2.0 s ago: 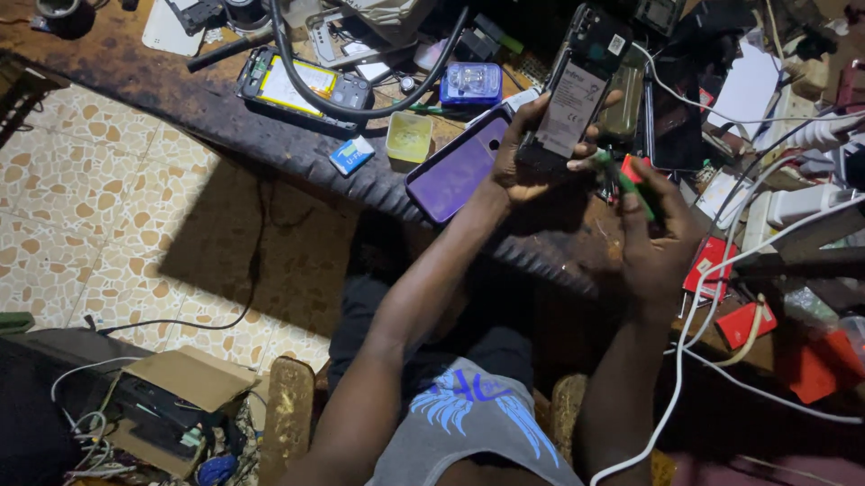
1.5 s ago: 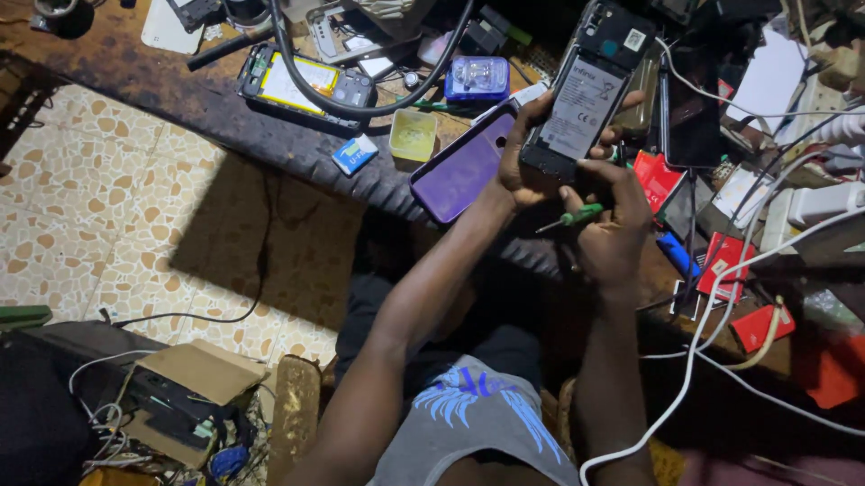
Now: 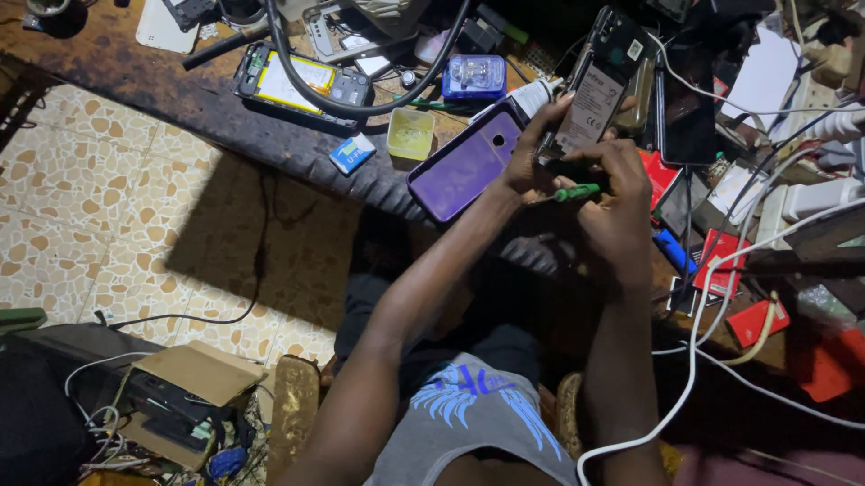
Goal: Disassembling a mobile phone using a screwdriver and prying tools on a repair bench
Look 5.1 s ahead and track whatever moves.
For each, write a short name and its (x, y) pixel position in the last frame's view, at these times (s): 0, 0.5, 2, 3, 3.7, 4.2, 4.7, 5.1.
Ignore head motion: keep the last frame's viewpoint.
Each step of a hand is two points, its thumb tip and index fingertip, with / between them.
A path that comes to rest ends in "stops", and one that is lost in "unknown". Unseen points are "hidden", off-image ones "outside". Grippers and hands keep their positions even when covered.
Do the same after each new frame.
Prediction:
opened black smartphone: (596, 92) (585, 92) (594, 91) (593, 90) (577, 88) stops
green-handled screwdriver: (568, 194) (644, 189) (562, 200) (558, 196) (591, 227) (577, 222) (570, 220) (569, 215)
small black plastic cover piece: (568, 166) (612, 160) hidden hidden hidden hidden hidden hidden
left hand: (579, 78)/(625, 101) (556, 92)/(626, 97) (587, 106)/(595, 141) (594, 113)/(606, 113) (550, 93)/(619, 87) stops
right hand: (551, 179)/(571, 156) (619, 169)/(637, 165) (579, 179)/(581, 167) (579, 187)/(580, 172) (588, 193)/(601, 184) (573, 181)/(587, 170) (575, 176)/(583, 166) (577, 174)/(581, 167)

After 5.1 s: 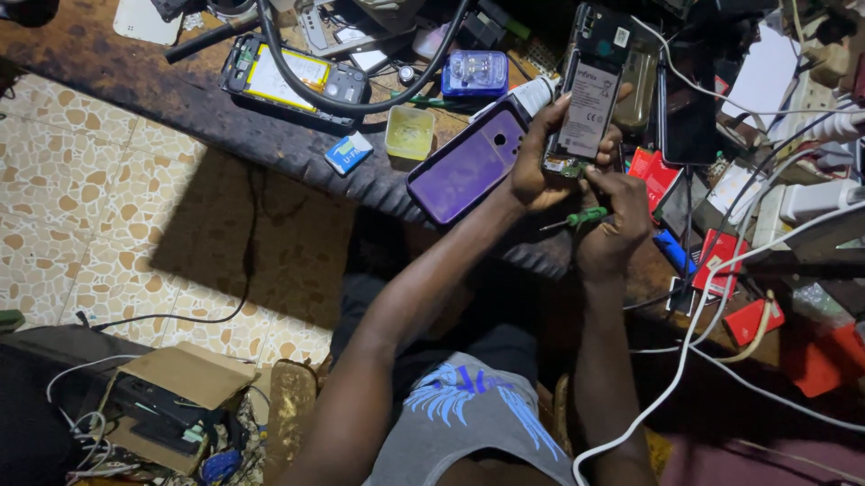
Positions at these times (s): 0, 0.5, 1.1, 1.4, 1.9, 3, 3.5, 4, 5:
opened black smartphone: (589, 92) (586, 93) (587, 92) (595, 98) (597, 100) (586, 103) (587, 101) (589, 101) (648, 63)
green-handled screwdriver: (576, 220) (583, 224) (580, 226) (575, 221) (566, 209) (586, 213) (583, 228) (654, 223) (684, 295)
small green circuit board: (572, 169) (574, 170) (569, 170) (571, 178) hidden (572, 175) (569, 173) (588, 205) (621, 262)
left hand: (564, 97)/(626, 90) (562, 97)/(625, 87) (564, 98)/(626, 87) (579, 89)/(618, 135) (586, 106)/(611, 141) (571, 95)/(621, 113) (573, 105)/(617, 100) (580, 100)/(621, 120) (635, 101)/(616, 33)
right hand: (584, 178)/(588, 171) (586, 178)/(598, 172) (585, 181)/(592, 172) (584, 181)/(587, 171) (584, 182)/(585, 175) (595, 175)/(595, 168) (576, 182)/(585, 167) (633, 178)/(630, 173) (640, 252)/(638, 253)

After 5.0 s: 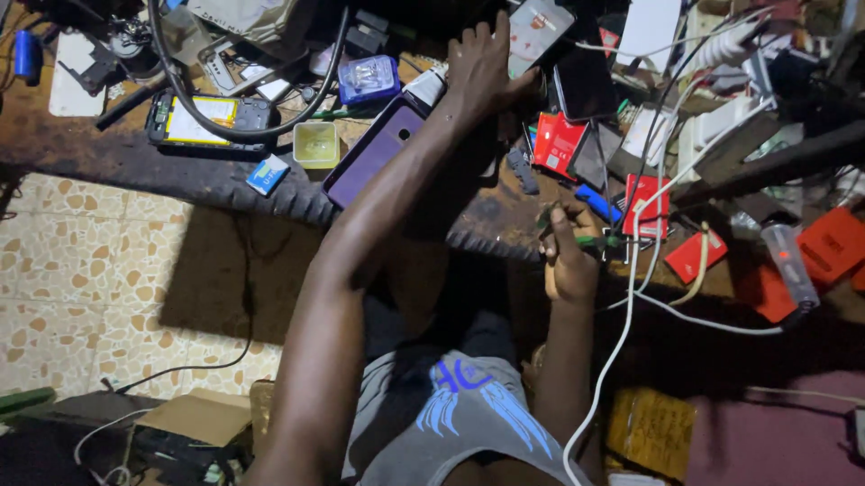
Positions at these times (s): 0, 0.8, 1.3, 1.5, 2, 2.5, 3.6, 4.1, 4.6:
opened black smartphone: (537, 32) (508, 66) stops
green-handled screwdriver: (608, 242) (607, 265) (605, 320) (613, 329) (585, 360) (583, 354) (571, 362) (576, 326) (559, 301)
small green circuit board: (545, 223) (541, 234) (528, 281) (530, 289) (513, 313) (510, 311) (523, 313) (531, 308) (525, 297)
left hand: (540, 70)/(502, 12) (521, 207)/(511, 185) (507, 291)/(510, 293) (509, 300)/(512, 299) (488, 321)/(489, 314) (484, 313)/(494, 321) (500, 320)/(515, 311) (529, 325)/(521, 312) (528, 314)/(523, 304)
right hand: (558, 210)/(559, 211) (555, 230)/(558, 231) (555, 280)/(549, 273) (559, 282)/(557, 273) (541, 308)/(539, 297) (532, 310)/(539, 295) (533, 317)/(543, 311) (540, 302)/(544, 296) (530, 292)/(535, 289)

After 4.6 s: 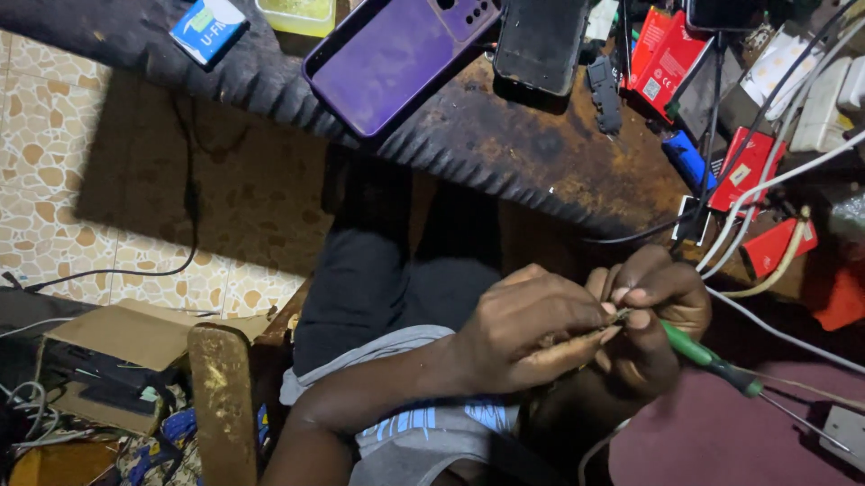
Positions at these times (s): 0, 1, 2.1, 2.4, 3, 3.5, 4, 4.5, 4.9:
green-handled screwdriver: (730, 373) (657, 271) (594, 143) stops
small green circuit board: (615, 317) (556, 225) (520, 193) (513, 185) (505, 169) stops
metal tweezers: (626, 43) (626, 43) (619, 25) (619, 19) (629, 80) (640, 140) (621, 187) (600, 204) (584, 206)
left hand: (610, 339)/(605, 323) (552, 239)/(555, 218) (527, 204)/(523, 190) (521, 196)/(517, 180) (512, 175)/(516, 158) stops
right hand: (635, 318)/(637, 309) (602, 228)/(616, 208) (638, 54)/(652, 39) (629, 52)/(640, 65) (713, 109)/(714, 119) (630, 188)/(628, 153) (593, 178)/(589, 178) (539, 173)/(554, 175) (535, 173)/(547, 172)

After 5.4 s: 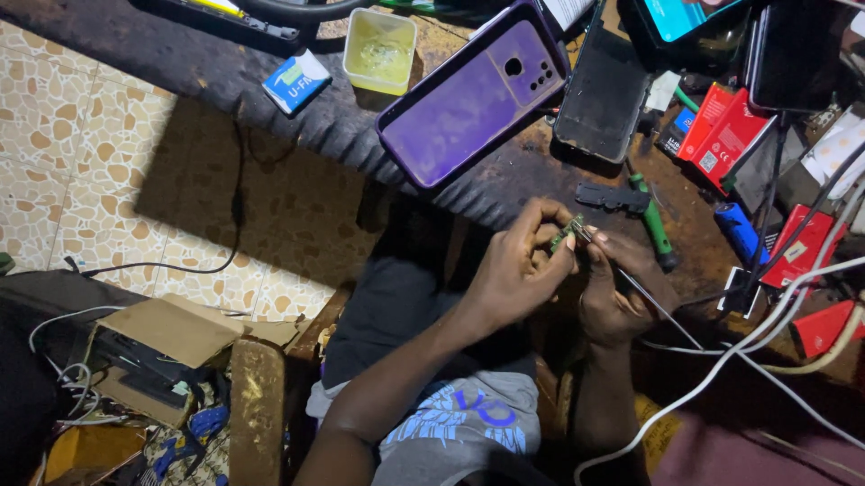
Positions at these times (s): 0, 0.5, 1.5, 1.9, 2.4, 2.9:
small green circuit board: (568, 232) (566, 232) (567, 231) (566, 261) (550, 287) (579, 308)
metal tweezers: (635, 283) (634, 283) (643, 278) (653, 231) (667, 175) (673, 224)
left hand: (569, 242)/(572, 222) (567, 241)/(579, 215) (567, 247)/(577, 222) (574, 273)/(569, 263) (554, 297)/(547, 288) (572, 332)/(577, 322)
right hand: (592, 242)/(598, 242) (593, 243)/(600, 241) (606, 245)/(617, 245) (696, 217)/(703, 222) (687, 214)/(710, 200) (591, 322)/(597, 312)

